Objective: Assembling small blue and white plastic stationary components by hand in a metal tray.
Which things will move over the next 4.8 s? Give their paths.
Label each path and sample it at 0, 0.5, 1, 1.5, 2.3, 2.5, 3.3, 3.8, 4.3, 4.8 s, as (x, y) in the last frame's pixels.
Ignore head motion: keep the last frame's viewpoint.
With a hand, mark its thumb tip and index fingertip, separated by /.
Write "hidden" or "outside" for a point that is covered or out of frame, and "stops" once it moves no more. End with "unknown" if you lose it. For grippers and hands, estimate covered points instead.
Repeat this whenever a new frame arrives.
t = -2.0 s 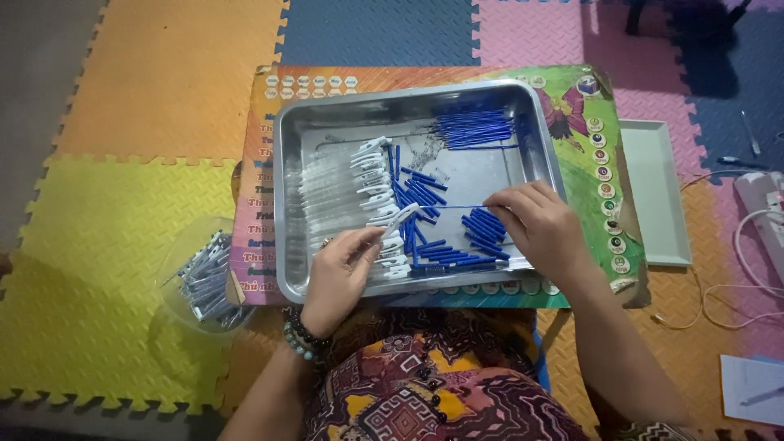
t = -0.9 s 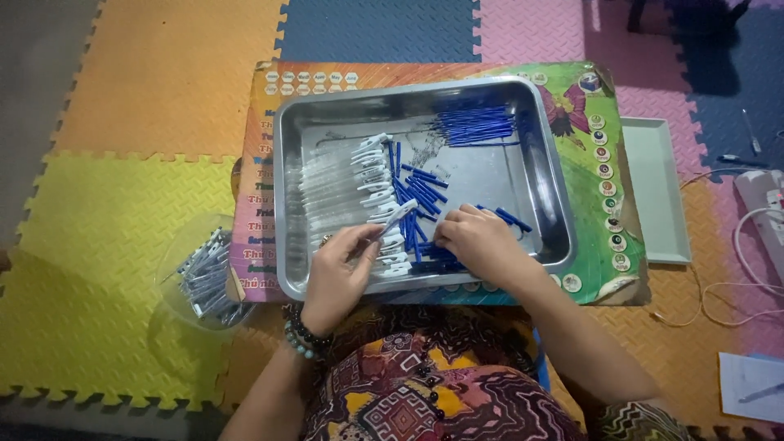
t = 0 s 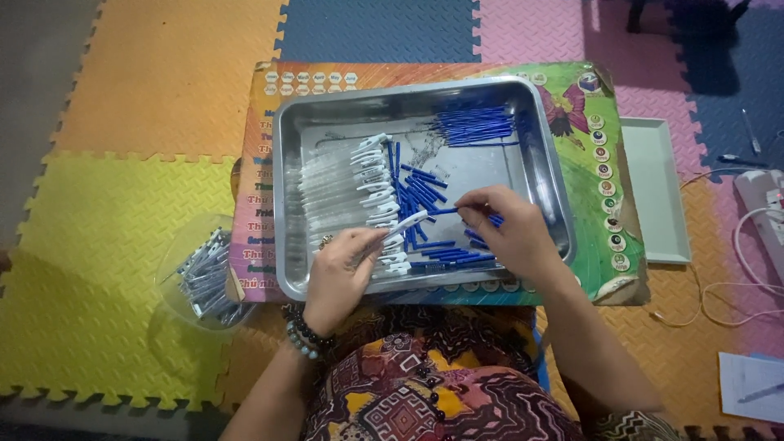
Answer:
clear pen barrel with white clip: (397, 228) (398, 231) (400, 234) (400, 235) (400, 238) (403, 237) (163, 249) hidden hidden hidden
clear pen barrel with white clip: hidden hidden hidden hidden hidden hidden hidden hidden (372, 246) (399, 231)
small metal spring: hidden hidden hidden hidden hidden hidden hidden hidden (446, 175) (430, 211)
left hand: (379, 249)/(387, 233) (377, 251)/(388, 236) (376, 251)/(391, 237) (379, 250)/(392, 238) (380, 253)/(393, 242) (378, 255)/(395, 239) (159, 281)/(157, 269) (229, 236)/(222, 226) (373, 256)/(374, 244) (396, 239)/(405, 228)
right hand: (463, 212)/(460, 203) (454, 207)/(455, 204) (443, 220)/(441, 215) (441, 218)/(440, 220) (440, 222)/(440, 224) (442, 218)/(440, 219) (454, 177)/(456, 175) (451, 178)/(452, 173) (451, 181)/(448, 173) (436, 220)/(435, 206)

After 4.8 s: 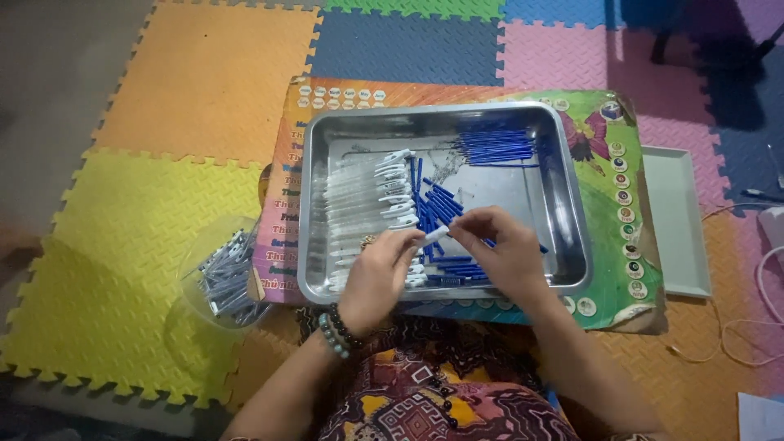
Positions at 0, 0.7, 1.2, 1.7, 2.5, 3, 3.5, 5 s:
clear pen barrel with white clip: (419, 243) (418, 246) (418, 249) (400, 229) (407, 231) (413, 234) (421, 241) (424, 245)
thin blue ink refill: (506, 165) (506, 165) (506, 165) (506, 165) (485, 189) (472, 215) hidden hidden
left hand: (415, 250)/(424, 240) (416, 251)/(425, 238) (418, 251)/(428, 238) (393, 235)/(404, 220) (405, 245)/(412, 227) (408, 246)/(417, 231) (414, 252)/(424, 237) (419, 255)/(428, 243)
right hand: (456, 234)/(456, 220) (453, 229)/(455, 220) (448, 235)/(448, 227) (529, 198)/(531, 195) (500, 199)/(498, 194) (499, 212)/(491, 209) (471, 222)/(454, 216) (468, 236)/(468, 230)

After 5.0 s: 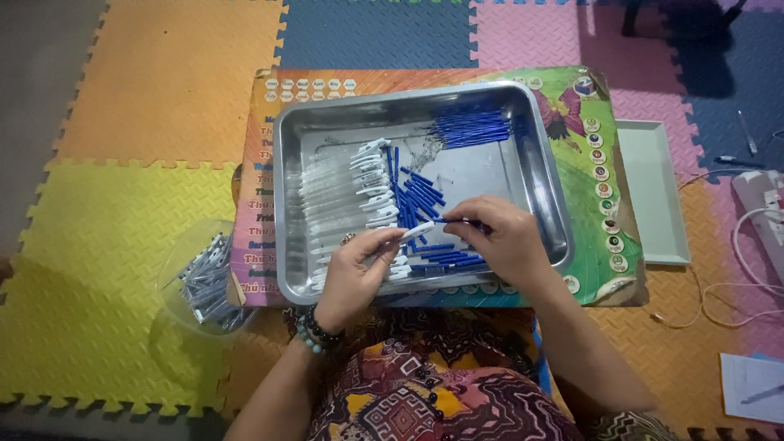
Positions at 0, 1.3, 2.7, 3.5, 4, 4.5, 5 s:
clear pen barrel with white clip: (403, 236) (400, 233) (403, 236) (251, 249) (171, 256) hidden hidden
small metal spring: hidden hidden hidden hidden hidden (451, 178) (439, 204)
left hand: (399, 247)/(407, 233) (396, 244)/(405, 231) (395, 247)/(405, 235) (363, 240)/(368, 221) (170, 277)/(166, 265) (329, 225)/(338, 215) (361, 241)/(380, 223)
right hand: (447, 224)/(446, 217) (456, 205)/(456, 198) (440, 223)/(438, 228) (461, 191)/(458, 187) (450, 181)/(450, 177) (458, 181)/(457, 173) (447, 207)/(446, 201)

